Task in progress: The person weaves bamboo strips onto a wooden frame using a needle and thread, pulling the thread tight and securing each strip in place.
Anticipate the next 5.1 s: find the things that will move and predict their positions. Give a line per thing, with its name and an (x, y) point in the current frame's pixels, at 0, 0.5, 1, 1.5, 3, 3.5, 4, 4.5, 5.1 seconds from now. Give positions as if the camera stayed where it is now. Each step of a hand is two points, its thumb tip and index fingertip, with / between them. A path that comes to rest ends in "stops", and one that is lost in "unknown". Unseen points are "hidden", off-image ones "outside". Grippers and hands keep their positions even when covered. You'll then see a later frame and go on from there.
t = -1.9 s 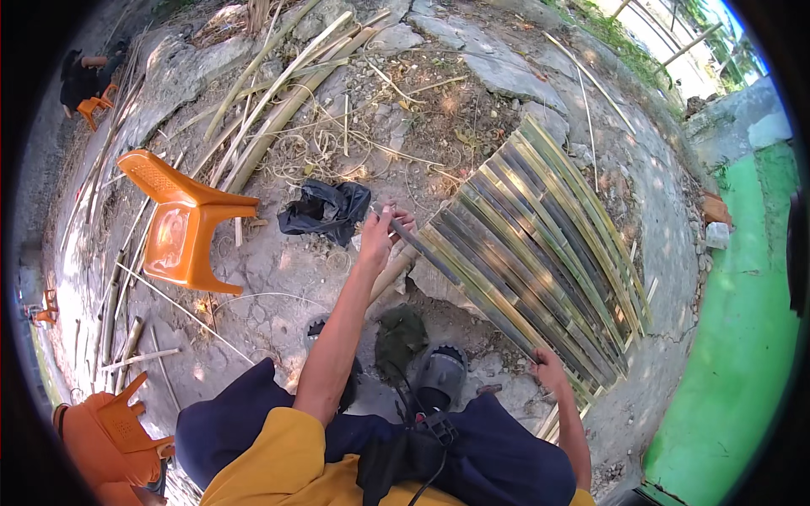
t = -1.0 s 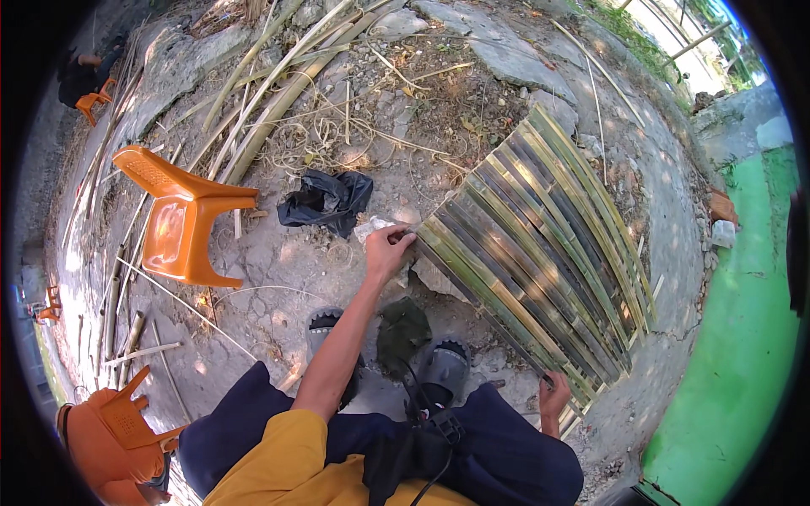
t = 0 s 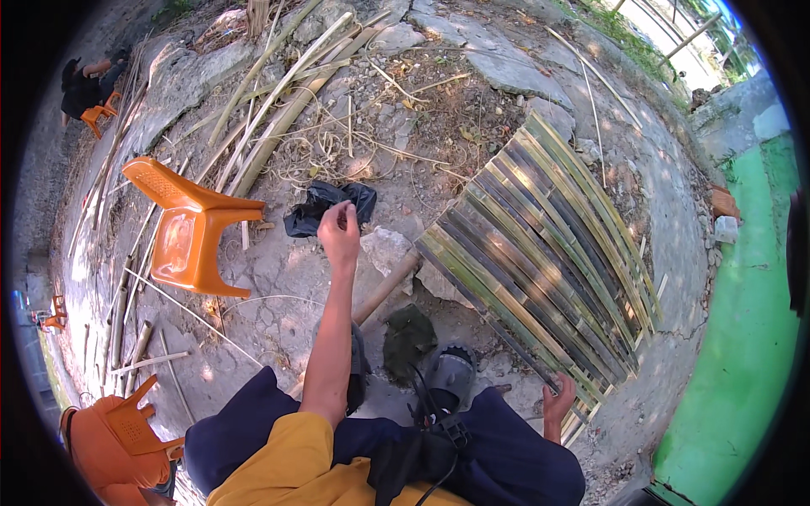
whitish stone: (385, 250) (385, 250) (385, 250) (385, 250) (391, 240) (384, 249) (382, 256) (384, 257) (368, 259)
left hand: (352, 202)/(347, 200) (328, 216)/(322, 211) (325, 207)/(321, 211) (360, 216)/(359, 215) (403, 244)/(384, 221) (384, 249)/(369, 240) (384, 256)/(367, 251) (383, 259)/(364, 246) (410, 250)/(401, 236)
right hand: (547, 386)/(559, 374) (521, 378)/(525, 371) (516, 379)/(517, 372) (492, 339)/(496, 328) (456, 317)/(452, 315) (459, 316)/(454, 314) (451, 311)/(449, 308) (446, 272)/(446, 264) (461, 281)/(460, 275)

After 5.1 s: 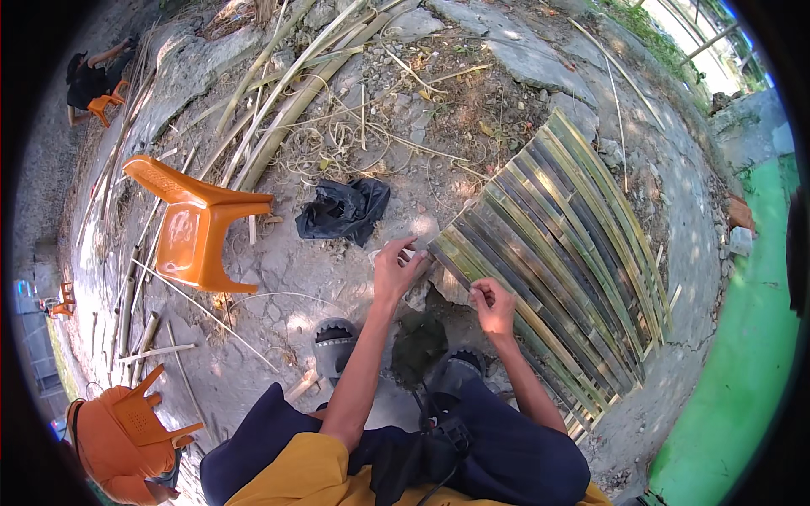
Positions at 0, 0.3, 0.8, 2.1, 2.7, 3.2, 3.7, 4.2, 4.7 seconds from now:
dark bamboo strip: (516, 342) (492, 318) (511, 326) (505, 331) stops
hammer with teal-banded handle: hidden (506, 398) (506, 398) (506, 398) (506, 398) (498, 410) (523, 404) (459, 277) (449, 275)
left hand: (424, 252)/(415, 237) (439, 256)/(426, 238) (439, 256)/(426, 239) (433, 249)/(431, 243) (432, 245)/(428, 242) (424, 242)/(419, 240) (427, 247)/(423, 243) (434, 247)/(430, 242) (433, 247)/(430, 242)
right hand: (475, 286)/(474, 280) (474, 269)/(472, 258) (438, 243)/(442, 239) (436, 249)/(437, 244) (527, 392)/(531, 386) (486, 420)/(500, 413) (518, 412)/(524, 408) (465, 283)/(467, 275) (459, 283)/(461, 275)

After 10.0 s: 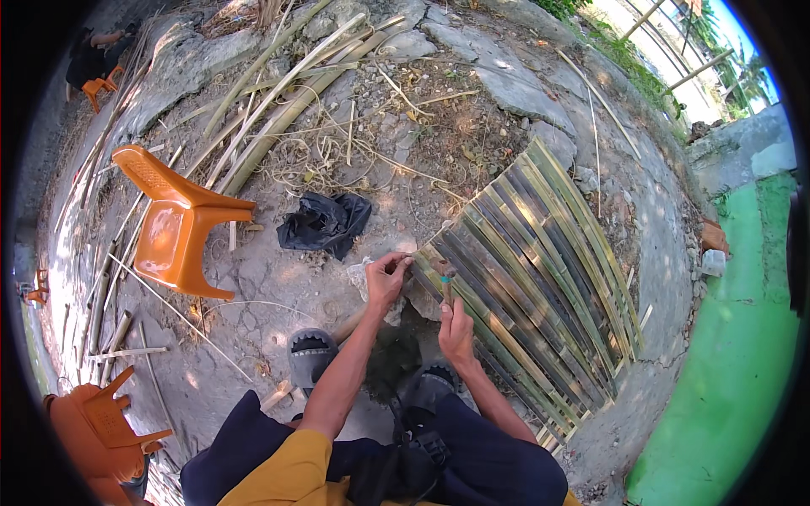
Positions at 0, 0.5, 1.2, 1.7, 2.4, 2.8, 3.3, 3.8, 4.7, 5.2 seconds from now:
hammer with teal-banded handle: (447, 292) (441, 293) (439, 292) (431, 286) (437, 286) (433, 288) (439, 277) (446, 274) (438, 253) (437, 253)
right hand: (445, 302)/(446, 302) (440, 305)/(443, 307) (441, 304)/(443, 303) (434, 298)/(437, 296) (436, 294)/(440, 294) (434, 298)/(438, 297) (437, 290)/(442, 289) (429, 290)/(444, 285) (415, 261)/(431, 256) (420, 258)/(434, 259)

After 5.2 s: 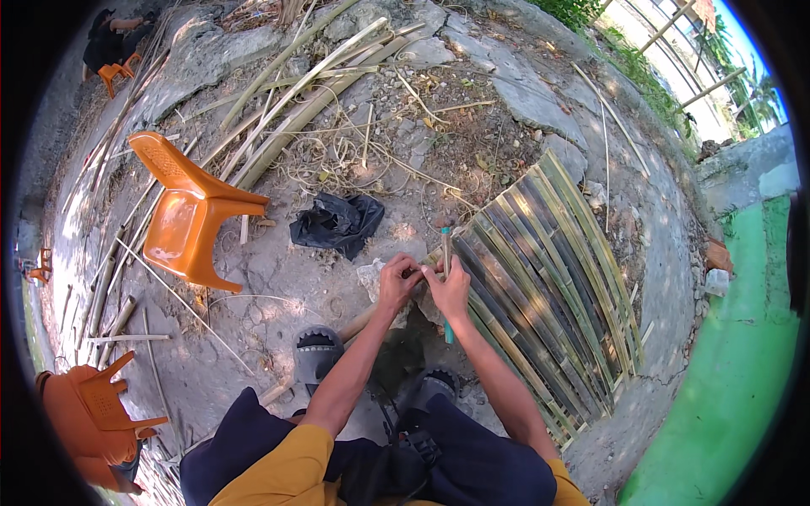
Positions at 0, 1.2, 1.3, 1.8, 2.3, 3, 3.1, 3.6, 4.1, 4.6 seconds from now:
hammer with teal-banded handle: (447, 259) (448, 294) (449, 300) (440, 294) (452, 297) (456, 266) (461, 270) (468, 285) (464, 295) (465, 293)
right hand: (429, 263)/(443, 264) (442, 304)/(445, 302) (444, 306)/(446, 303) (440, 303)/(444, 300) (442, 304)/(448, 298) (435, 275)/(452, 275) (440, 285)/(457, 282) (448, 303)/(464, 297) (453, 313)/(469, 306) (447, 305)/(464, 306)

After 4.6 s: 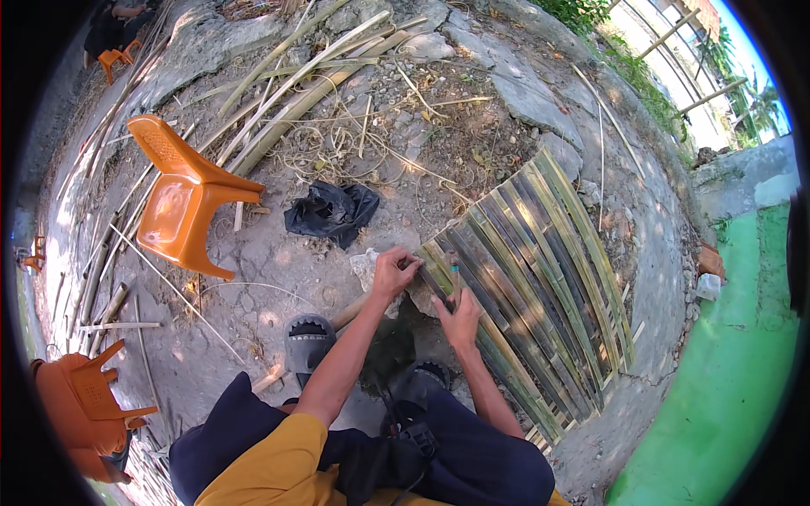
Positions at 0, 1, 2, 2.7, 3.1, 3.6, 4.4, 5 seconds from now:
hammer with teal-banded handle: (457, 285) (443, 246) (429, 283) (433, 284) (436, 282) (439, 278) (453, 273) (432, 284)
right hand: (439, 296)/(456, 297) (423, 255)/(438, 254) (433, 294)/(435, 293) (433, 292)/(437, 291) (442, 292)/(444, 287) (433, 285)/(437, 286) (445, 281)/(445, 279) (431, 290)/(435, 286)

